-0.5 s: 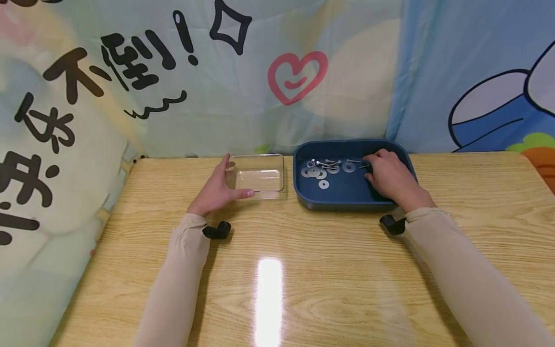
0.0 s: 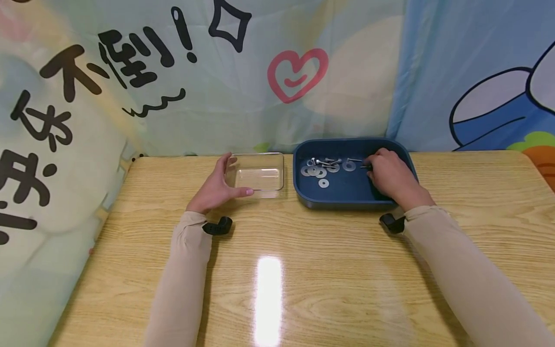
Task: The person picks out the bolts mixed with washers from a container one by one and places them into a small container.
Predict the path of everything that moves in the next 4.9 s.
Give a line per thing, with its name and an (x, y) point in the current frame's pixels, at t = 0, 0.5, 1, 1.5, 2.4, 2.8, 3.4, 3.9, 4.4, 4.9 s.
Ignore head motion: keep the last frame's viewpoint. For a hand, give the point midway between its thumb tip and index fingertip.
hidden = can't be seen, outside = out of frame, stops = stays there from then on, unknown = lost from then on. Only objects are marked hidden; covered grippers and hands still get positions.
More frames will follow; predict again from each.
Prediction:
small silver bolt: (365, 167) (366, 170) (366, 172) (365, 168) (360, 162) (355, 162) (345, 161) (334, 162) (322, 165) (311, 167)
right hand: (379, 169) (380, 171) (380, 171) (381, 169) (377, 165) (373, 166) (363, 165) (354, 165) (341, 167) (328, 169)

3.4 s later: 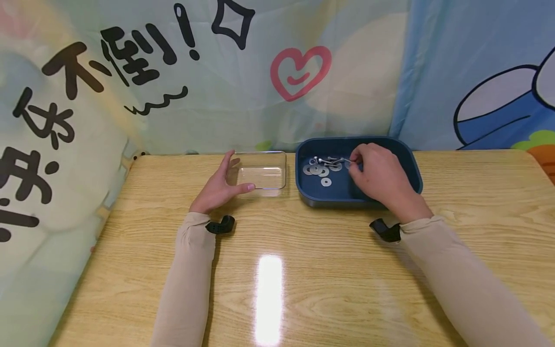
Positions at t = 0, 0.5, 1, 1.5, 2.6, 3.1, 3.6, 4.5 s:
small silver bolt: (348, 160) (337, 161) (325, 163) (314, 166) (289, 170) (279, 175) (276, 178) (261, 190)
right hand: (366, 164) (357, 164) (344, 166) (331, 168) (307, 171) (299, 175) (297, 178) (296, 179)

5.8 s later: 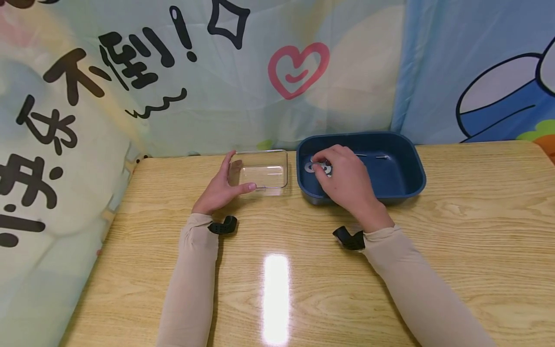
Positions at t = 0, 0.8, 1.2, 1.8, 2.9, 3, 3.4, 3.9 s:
right hand: (329, 165) (354, 156) (361, 155) (372, 155) (377, 161) (376, 161) (376, 162) (381, 163)

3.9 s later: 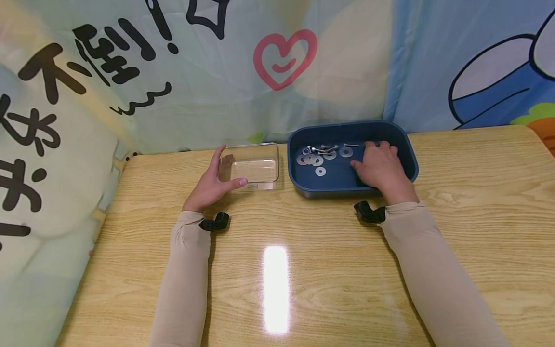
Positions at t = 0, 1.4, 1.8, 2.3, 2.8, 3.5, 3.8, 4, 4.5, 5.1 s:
small silver bolt: hidden (363, 161) (362, 161) (359, 158) (356, 154) (352, 151) (348, 149) (345, 150) (334, 151) (321, 151)
right hand: (374, 153) (377, 168) (375, 168) (373, 161) (370, 157) (368, 153) (365, 152) (361, 153) (351, 153) (340, 153)

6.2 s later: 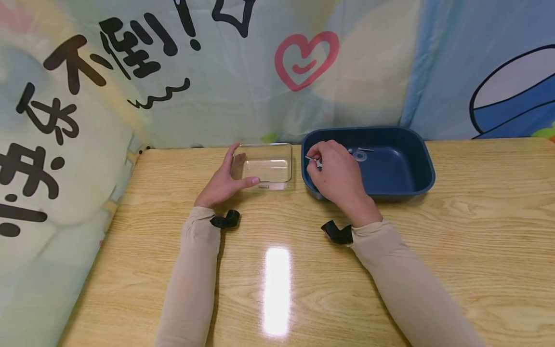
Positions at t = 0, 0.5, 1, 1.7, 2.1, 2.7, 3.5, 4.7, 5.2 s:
small silver bolt: (310, 158) (298, 162) (285, 166) (274, 172) (272, 174) hidden hidden (284, 181) (284, 181)
right hand: (327, 160) (315, 163) (303, 166) (292, 172) (289, 175) (290, 176) (292, 171) (310, 160) (319, 157)

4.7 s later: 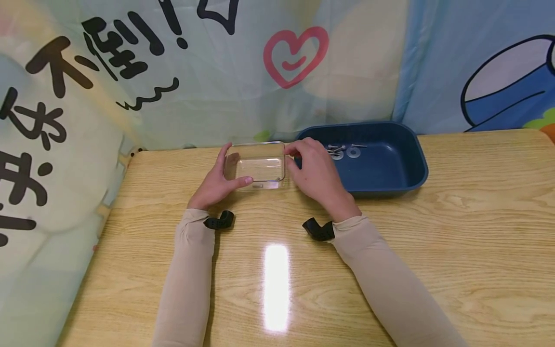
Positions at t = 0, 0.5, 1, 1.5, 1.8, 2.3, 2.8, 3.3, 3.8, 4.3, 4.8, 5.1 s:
right hand: (303, 158) (313, 154) (319, 153) (328, 152) (332, 152) (340, 154) (345, 155) (345, 156) (345, 158) (342, 158) (340, 159) (337, 161)

